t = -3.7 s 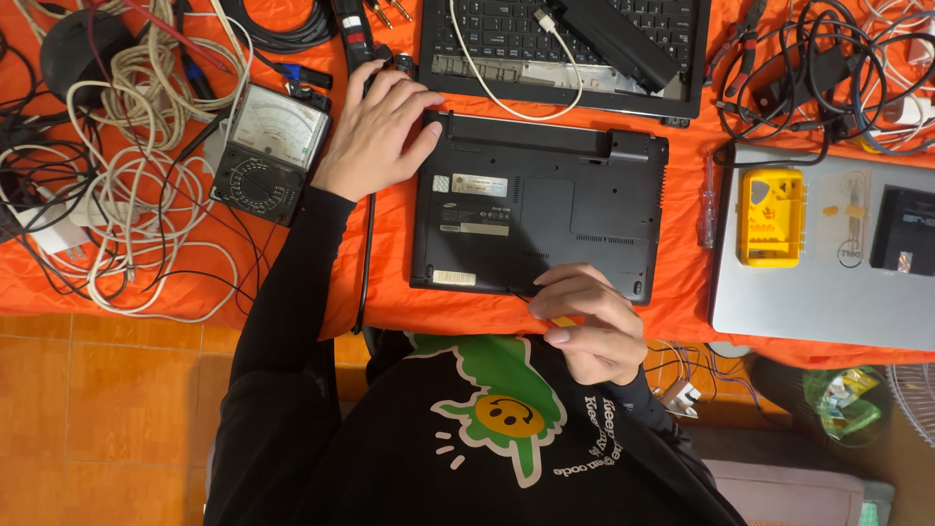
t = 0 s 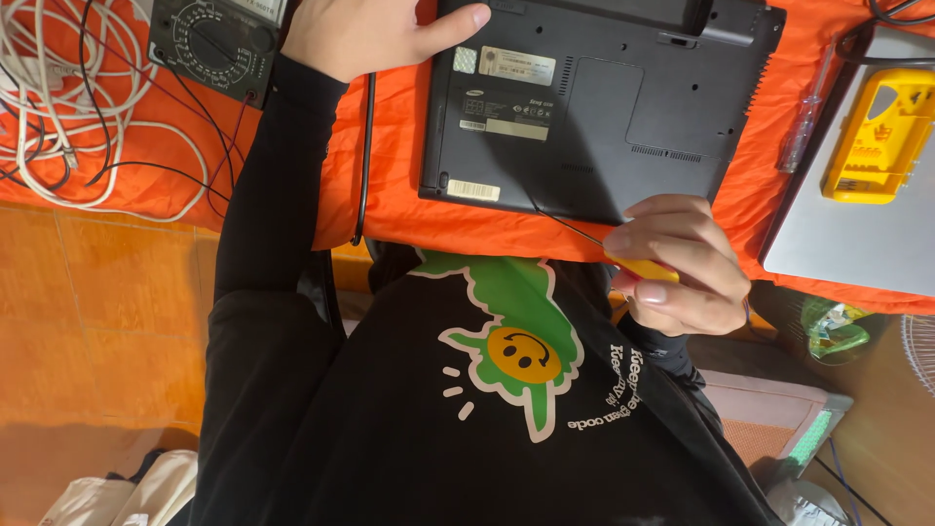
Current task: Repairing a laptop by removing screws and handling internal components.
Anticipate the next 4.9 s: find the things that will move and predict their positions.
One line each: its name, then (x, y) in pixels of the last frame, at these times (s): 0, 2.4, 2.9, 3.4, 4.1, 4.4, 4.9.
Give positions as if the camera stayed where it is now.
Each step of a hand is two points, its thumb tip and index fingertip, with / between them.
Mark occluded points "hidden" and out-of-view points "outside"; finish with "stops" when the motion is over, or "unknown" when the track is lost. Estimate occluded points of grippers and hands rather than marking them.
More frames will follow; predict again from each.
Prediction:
yellow and red screwdriver: (619, 257) (607, 249) (599, 255) (606, 265) (604, 275) (604, 278) (607, 286)
right hand: (611, 293)/(643, 280) (608, 290)/(625, 272) (596, 300)/(624, 283) (606, 302)/(637, 282) (598, 303)/(613, 294) (598, 299)/(599, 294) (601, 305)/(597, 300)

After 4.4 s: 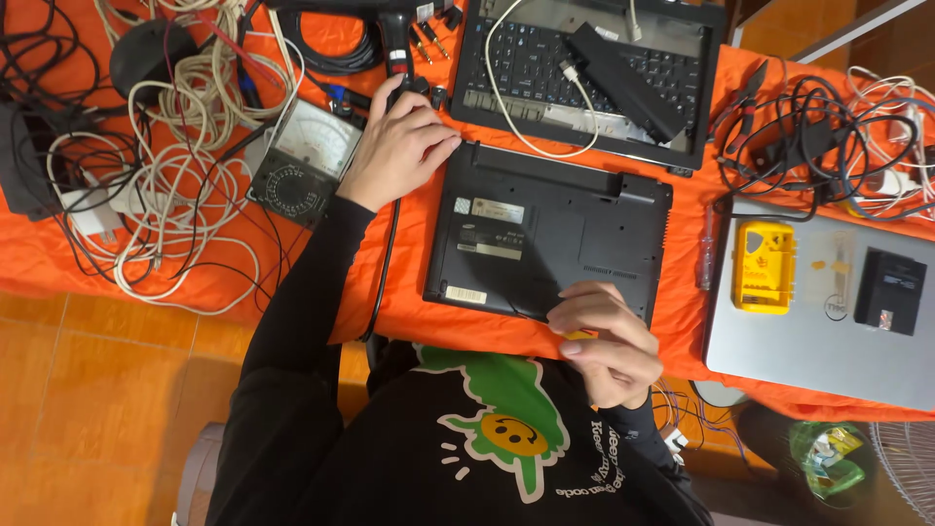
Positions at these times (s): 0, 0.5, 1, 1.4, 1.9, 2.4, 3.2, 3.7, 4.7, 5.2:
left hand: (457, 142)/(451, 138) (456, 137)/(451, 133) (453, 138)/(451, 130) (452, 140)/(450, 132) (455, 132)/(453, 125) (455, 132)/(450, 129) (471, 146)/(465, 120) (472, 147)/(467, 121) (467, 165)/(461, 147) unknown
right hand: (567, 351)/(568, 345) (569, 349)/(564, 340) (569, 340)/(568, 332) (574, 335)/(575, 332) (555, 349)/(561, 336) (552, 343)/(557, 332) (555, 342)/(565, 325) (563, 343)/(561, 330) (569, 345)/(581, 317) (604, 344)/(625, 317)

